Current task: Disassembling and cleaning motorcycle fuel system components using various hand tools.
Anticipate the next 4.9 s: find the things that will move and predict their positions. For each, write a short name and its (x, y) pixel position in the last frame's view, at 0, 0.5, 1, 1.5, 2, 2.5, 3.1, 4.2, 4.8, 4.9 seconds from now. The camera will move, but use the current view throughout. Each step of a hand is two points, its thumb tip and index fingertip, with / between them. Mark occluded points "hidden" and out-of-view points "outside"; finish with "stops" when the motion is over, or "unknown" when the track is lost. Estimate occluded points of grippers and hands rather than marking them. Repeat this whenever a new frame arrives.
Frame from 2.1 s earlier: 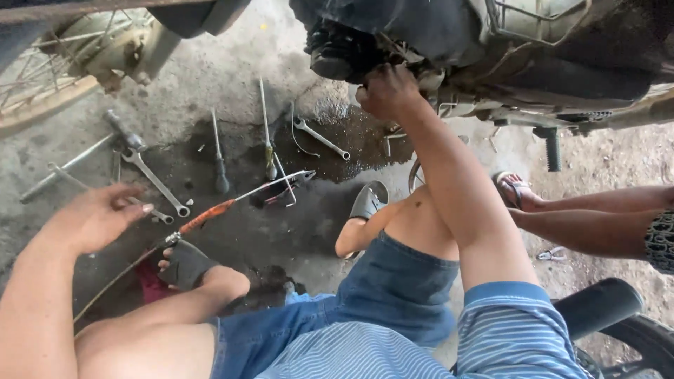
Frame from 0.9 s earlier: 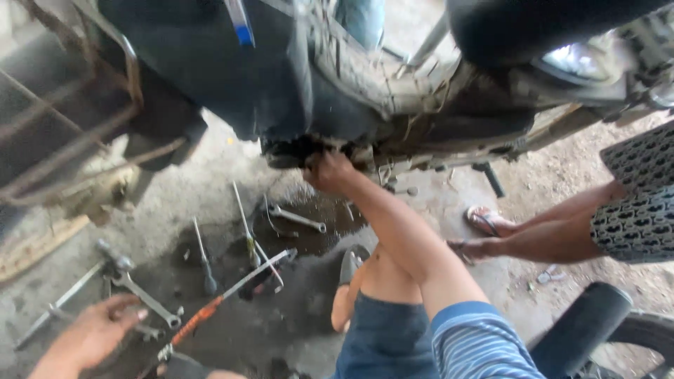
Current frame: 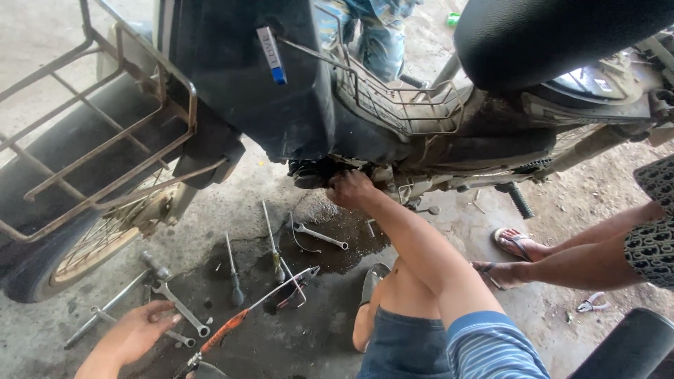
right hand: (328, 188)/(338, 193) (329, 187)/(340, 193) (327, 189)/(337, 190) (328, 191)/(334, 183) (330, 190)/(335, 184) (329, 190)/(336, 185) (356, 193)/(337, 191) (352, 195)/(340, 193) (346, 196)/(339, 190) (344, 199)/(339, 188)

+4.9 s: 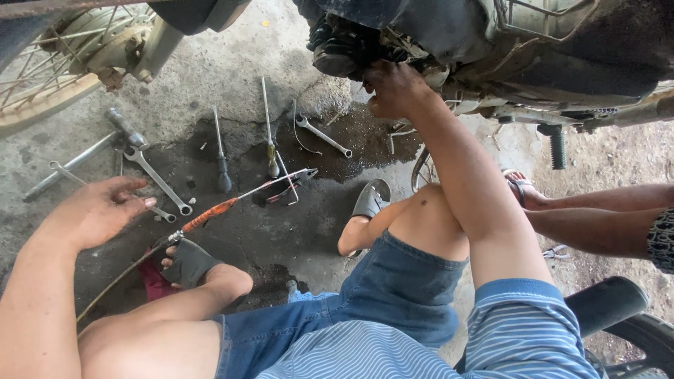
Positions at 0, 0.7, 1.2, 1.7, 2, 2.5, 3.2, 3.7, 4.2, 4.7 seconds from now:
left hand: (152, 200)/(148, 188) (151, 201)/(148, 188) (152, 201)/(147, 188) (155, 209)/(148, 189) (154, 210)/(147, 189) (154, 207)/(147, 189) (158, 200)/(151, 187) (174, 187)/(161, 170) (299, 121)/(288, 111) (362, 79)/(367, 71)
right hand: (373, 98)/(369, 82) (355, 82)/(361, 81) (359, 80)/(376, 90) (359, 101)/(372, 83) (369, 100)/(369, 81) (376, 97)/(369, 86) (356, 82)/(363, 78) (363, 72)/(375, 82) (363, 79)/(376, 91) (364, 91)/(374, 87)

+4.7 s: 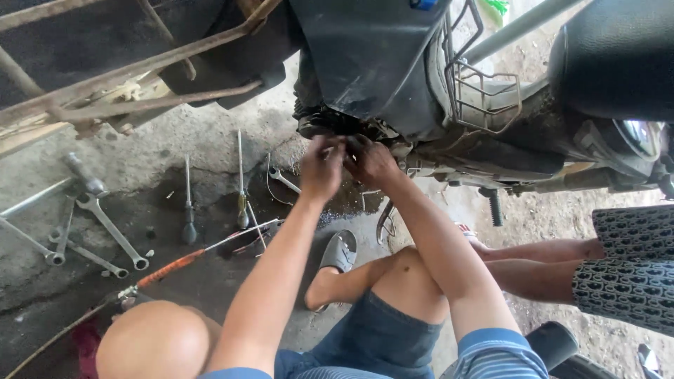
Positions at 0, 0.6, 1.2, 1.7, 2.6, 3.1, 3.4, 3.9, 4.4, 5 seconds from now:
left hand: (340, 147)/(345, 140) (376, 149)/(382, 133) (329, 151)/(332, 136) (347, 133)/(349, 127) (306, 137)/(292, 123) (319, 142)/(308, 115) (321, 140)/(311, 118) (325, 140)/(315, 110) (324, 145)/(316, 126) (326, 148)/(321, 136)
right hand: (340, 156)/(349, 153) (341, 153)/(354, 139) (332, 134)/(341, 130) (336, 130)/(345, 138) (355, 143)/(358, 131) (351, 145)/(354, 131) (352, 147)/(356, 134) (351, 141)/(357, 139) (350, 144)/(352, 141) (340, 148)/(350, 142)

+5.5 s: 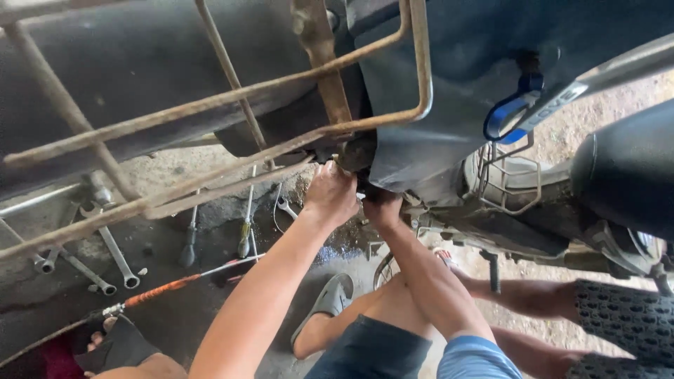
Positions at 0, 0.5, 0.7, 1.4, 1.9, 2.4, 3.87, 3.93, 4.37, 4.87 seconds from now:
left hand: (348, 200)/(347, 189) (330, 196)/(328, 162) (344, 172)/(339, 168) (355, 174)/(345, 185) (350, 184)/(343, 194) (349, 185)/(344, 190) (356, 186)/(350, 195) (354, 186)/(349, 197) (351, 183)/(346, 190) (221, 240)/(216, 248)
right hand: (364, 190)/(371, 198) (371, 192)/(380, 193) (372, 188)/(381, 193) (368, 188)/(375, 202) (363, 176)/(369, 188) (360, 167)/(369, 181) (369, 182)/(373, 193) (368, 180)/(373, 193) (357, 185)/(360, 185) (367, 208)/(361, 211)

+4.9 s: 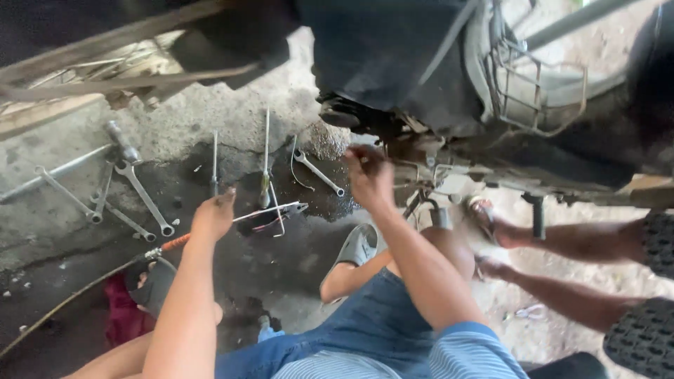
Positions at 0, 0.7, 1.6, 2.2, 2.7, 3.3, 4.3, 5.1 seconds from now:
left hand: (231, 185)/(232, 194) (235, 232)/(237, 230) (259, 264)/(239, 247) (182, 298)/(162, 264) (175, 294)/(166, 270) (169, 303)/(153, 280) outside/(262, 362) unknown
right hand: (368, 140)/(364, 145) (385, 125)/(361, 112) (338, 114)/(337, 113) (311, 156)/(305, 162) (339, 104)/(322, 119) (320, 202)/(318, 209) (230, 202)/(233, 194) (218, 181)/(225, 176)

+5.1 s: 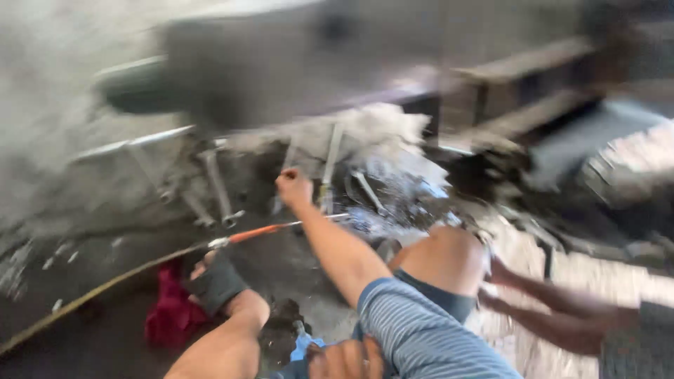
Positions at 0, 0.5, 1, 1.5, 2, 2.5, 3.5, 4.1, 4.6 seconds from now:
small metal carburetor screw: hidden (329, 281) (326, 271) (323, 270) (319, 271) (315, 276) (312, 277) (310, 273) hidden
right hand: (280, 178)/(284, 175) (334, 268)/(334, 263) (325, 269)/(324, 268) (323, 275)/(318, 272) (315, 282)/(314, 276) (316, 279)/(316, 276) (315, 281)/(310, 277) (311, 275)/(307, 273) (427, 184)/(423, 181)

